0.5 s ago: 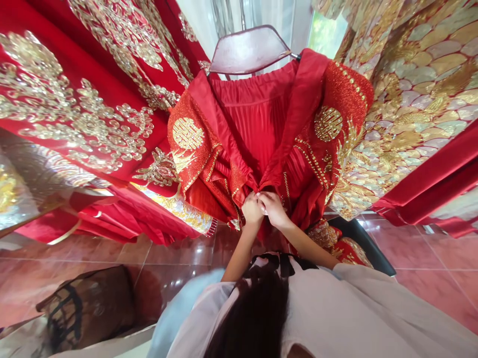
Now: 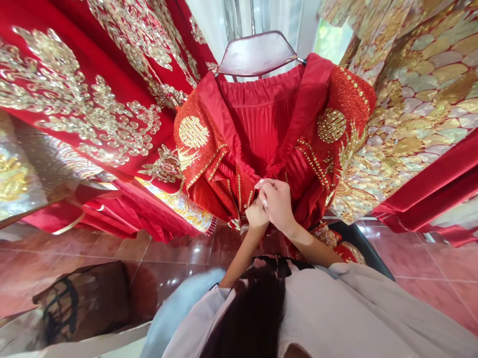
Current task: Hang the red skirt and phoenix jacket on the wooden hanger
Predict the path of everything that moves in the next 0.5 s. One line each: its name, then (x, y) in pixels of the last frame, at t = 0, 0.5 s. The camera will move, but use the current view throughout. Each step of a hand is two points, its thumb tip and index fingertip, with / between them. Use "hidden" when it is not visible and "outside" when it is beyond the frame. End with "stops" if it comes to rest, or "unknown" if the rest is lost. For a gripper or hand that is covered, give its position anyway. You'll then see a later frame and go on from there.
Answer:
right hand: (259, 183)/(257, 192) (257, 184)/(254, 177)

